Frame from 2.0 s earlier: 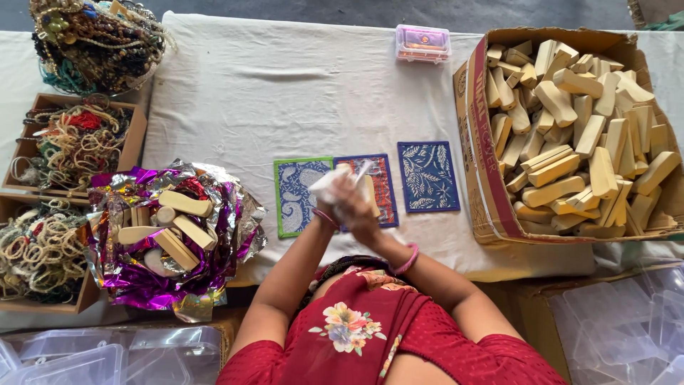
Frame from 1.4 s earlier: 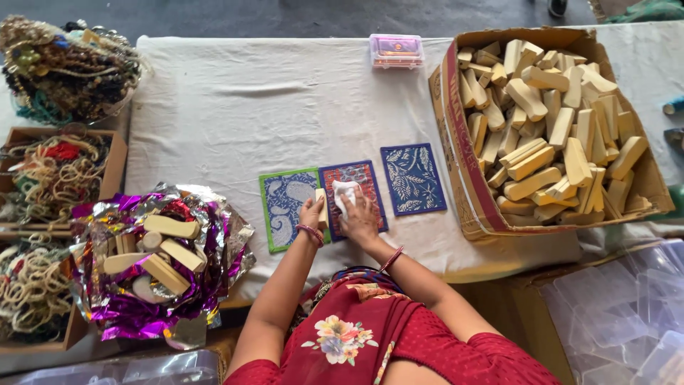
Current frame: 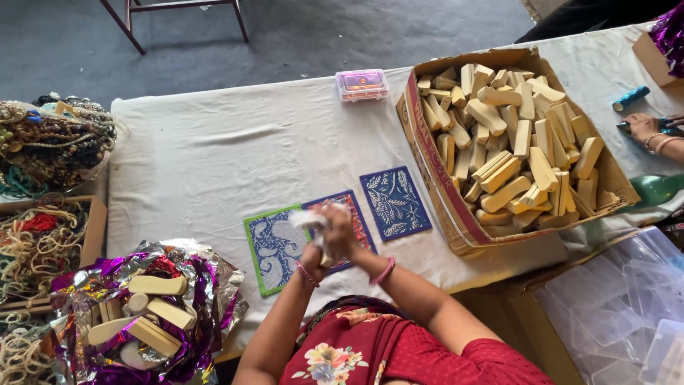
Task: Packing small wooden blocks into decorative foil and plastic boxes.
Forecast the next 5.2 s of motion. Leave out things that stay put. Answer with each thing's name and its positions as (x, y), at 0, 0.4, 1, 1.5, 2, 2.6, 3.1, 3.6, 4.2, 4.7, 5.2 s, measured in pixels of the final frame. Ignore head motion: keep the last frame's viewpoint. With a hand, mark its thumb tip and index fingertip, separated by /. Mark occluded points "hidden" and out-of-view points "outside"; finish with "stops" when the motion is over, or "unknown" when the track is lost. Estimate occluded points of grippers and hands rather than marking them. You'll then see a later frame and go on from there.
white wiping cloth: (309, 220) (311, 215) (322, 219) (318, 219) (315, 228) (337, 217) (345, 192) (347, 199) (308, 219) (290, 242) (304, 218)
small pale wooden block: (326, 252) (321, 247) (314, 240) (322, 230) (330, 221) (324, 224) (345, 220) (342, 218) (324, 218) (310, 219) (318, 229)
left hand: (320, 229)/(334, 225) (308, 207)/(322, 205) (317, 246)/(307, 229) (323, 243)/(307, 227) (313, 241)/(305, 228) (323, 233)/(315, 228) (335, 230)/(343, 227) (336, 233)/(335, 220) (313, 219)/(321, 211) (303, 219)/(311, 211) (317, 223)/(323, 219)
right hand: (318, 221)/(315, 211) (318, 231)/(310, 219) (331, 230)/(325, 209) (329, 232)/(316, 215) (326, 245)/(310, 232) (352, 223)/(341, 204) (357, 182)/(352, 177) (352, 197)/(354, 184) (319, 222)/(311, 209) (306, 254)/(289, 240) (318, 226)/(305, 220)

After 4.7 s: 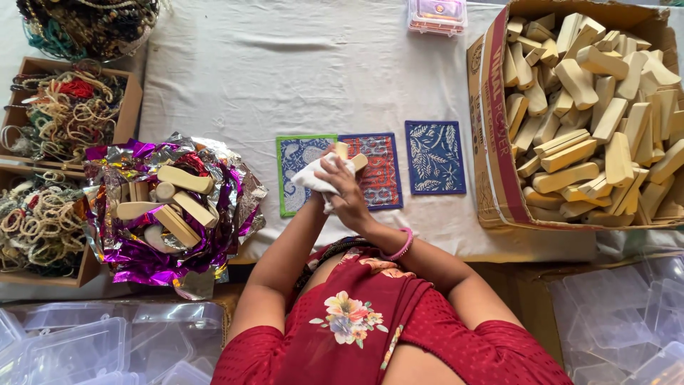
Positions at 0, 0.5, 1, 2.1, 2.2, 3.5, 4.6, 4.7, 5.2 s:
white wiping cloth: (317, 175) (337, 154) (364, 145) (359, 180) (351, 187) (367, 180) (355, 178) (364, 166) (346, 173)
small pale wooden block: (339, 156) (345, 169) (353, 183) (349, 160) (334, 163) (357, 169) (359, 171) (359, 171) (357, 179)
left hand: (332, 155)/(341, 149) (345, 162)/(352, 160) (358, 164)/(366, 164) (341, 172)/(325, 158) (338, 166)/(321, 154) (343, 175)/(332, 154) (350, 164)/(358, 162) (358, 168)/(367, 164) (353, 160)/(369, 161)
right hand: (330, 191)/(316, 172) (349, 165)/(337, 156) (369, 148)/(367, 130) (351, 171)/(360, 166) (344, 180)/(351, 172) (354, 183)/(364, 169) (352, 160)/(350, 151) (372, 142)/(370, 130) (340, 186)/(343, 170)

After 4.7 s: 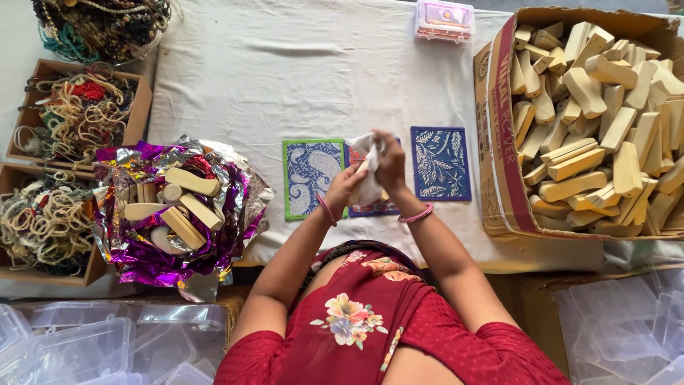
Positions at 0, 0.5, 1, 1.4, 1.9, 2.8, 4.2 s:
white wiping cloth: (367, 166) (348, 171) (367, 168) (363, 164) (362, 163) (363, 168) (354, 182)
small pale wooden block: (361, 171) (360, 179) (358, 186) (357, 192) (352, 193) (353, 194) (361, 174)
small pale wooden block: hidden (379, 194) (379, 194) (379, 194) (379, 194) hidden (367, 181)
left hand: (361, 167)/(369, 164) (355, 159)/(372, 161) (362, 178)/(371, 184) (363, 175)/(371, 182) (356, 172)/(366, 177) (353, 178)/(357, 177) (340, 185)/(341, 160)
right hand: (374, 142)/(373, 130) (342, 183)/(345, 169) (373, 147)/(374, 142) (359, 149)/(365, 150) (359, 151)/(369, 151) (366, 168)/(369, 165) (353, 203)/(346, 186)

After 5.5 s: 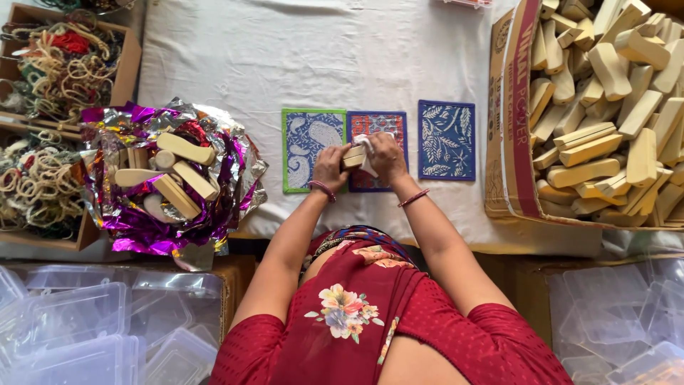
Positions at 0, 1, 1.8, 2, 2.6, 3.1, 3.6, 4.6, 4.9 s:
white wiping cloth: (366, 151) (390, 133) (381, 155) (357, 159) (374, 149) (351, 154) (344, 155) (356, 132) (363, 133)
small pale wooden block: (354, 153) (368, 159) (364, 157) (356, 141) (377, 137) (356, 142) (357, 140) (340, 164) (342, 163)
small pale wooden block: (355, 161) (374, 166) (372, 165) (369, 141) (387, 138) (364, 144) (366, 143) (343, 173) (346, 170)
left hand: (344, 171)/(346, 139) (357, 167)/(370, 160) (363, 169)/(343, 129) (355, 145)/(357, 132) (370, 144)/(383, 143) (353, 149)/(369, 147) (345, 146)/(366, 146) (339, 185)/(321, 143) (342, 180)/(323, 138)
right hand: (365, 146)/(366, 136) (389, 138)/(394, 125) (378, 150)/(380, 148) (361, 170)/(362, 155) (361, 163)/(356, 151) (338, 173)/(327, 160) (337, 172)/(331, 154) (360, 150)/(356, 136) (351, 150)/(357, 139)

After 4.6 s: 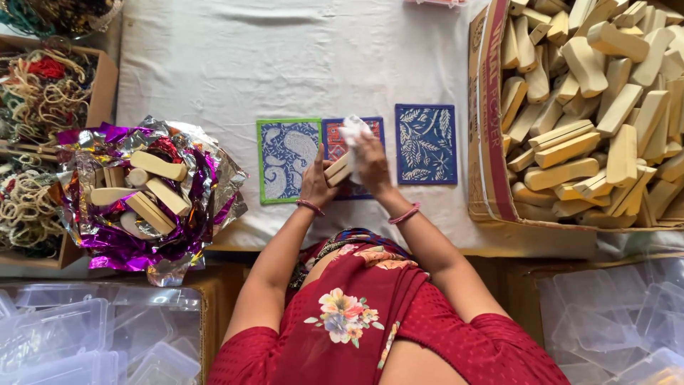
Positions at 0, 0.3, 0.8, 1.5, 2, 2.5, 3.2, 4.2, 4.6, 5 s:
white wiping cloth: (354, 134) (361, 135) (361, 133) (350, 137) (361, 143) (354, 153) (378, 151) (384, 159) (369, 160) (382, 144)
small pale wooden block: (339, 166) (341, 165) (342, 163) (347, 155) (351, 150) (354, 156) (360, 165) (355, 156) (379, 137) hidden
small pale wooden block: (342, 174) (345, 172) (345, 171) hidden hidden hidden (367, 171) (362, 162) (387, 140) hidden
left hand: (338, 187)/(320, 146) (342, 182)/(322, 140) (340, 180)/(321, 142) (336, 172)/(317, 139) (355, 160)/(356, 145) (346, 160)/(359, 155) (367, 181)/(350, 140) (358, 159)/(331, 127) (360, 162)/(375, 156) (368, 163)/(378, 151)
right hand: (358, 151)/(353, 138) (349, 152)/(355, 141) (350, 146)/(354, 138) (328, 165)/(327, 150) (364, 151)/(367, 139) (347, 171)/(349, 160) (382, 140)/(369, 138) (378, 172)/(379, 153) (348, 181)/(357, 162) (389, 142)/(397, 122)

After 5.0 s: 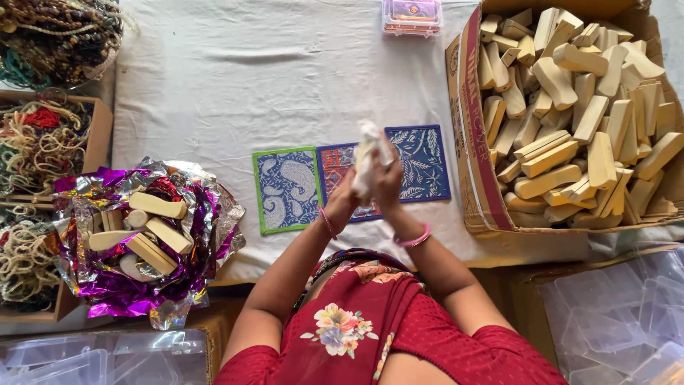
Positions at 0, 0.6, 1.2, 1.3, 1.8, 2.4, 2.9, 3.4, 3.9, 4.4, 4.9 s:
white wiping cloth: (369, 156) (358, 154) (347, 172) (357, 164) (359, 184) (330, 177) (331, 172) (354, 159) (346, 165) (348, 157) (351, 156)
small pale wooden block: hidden hidden hidden (349, 199) (335, 166) (330, 160) (329, 168) (329, 175) (328, 181) stops
small pale wooden block: hidden hidden hidden hidden (341, 172) (339, 160) (336, 171) (333, 181) (331, 190) stops
left hand: (358, 176)/(366, 165) (355, 181)/(358, 173) (335, 180)/(349, 175) (346, 188)/(354, 178) (350, 173)/(321, 144) (319, 165)/(336, 158) (333, 162)/(350, 163) (351, 181)/(342, 152) (328, 200)/(319, 176) stops
right hand: (375, 153)/(381, 135) (341, 168)/(343, 156) (337, 187)/(337, 171) (364, 153)/(367, 141) (353, 168)/(352, 169) (321, 200)/(318, 186) (325, 201)/(317, 185) (365, 146)/(362, 143) (343, 161)/(347, 148) (344, 155)/(346, 146) (332, 167)/(335, 151)

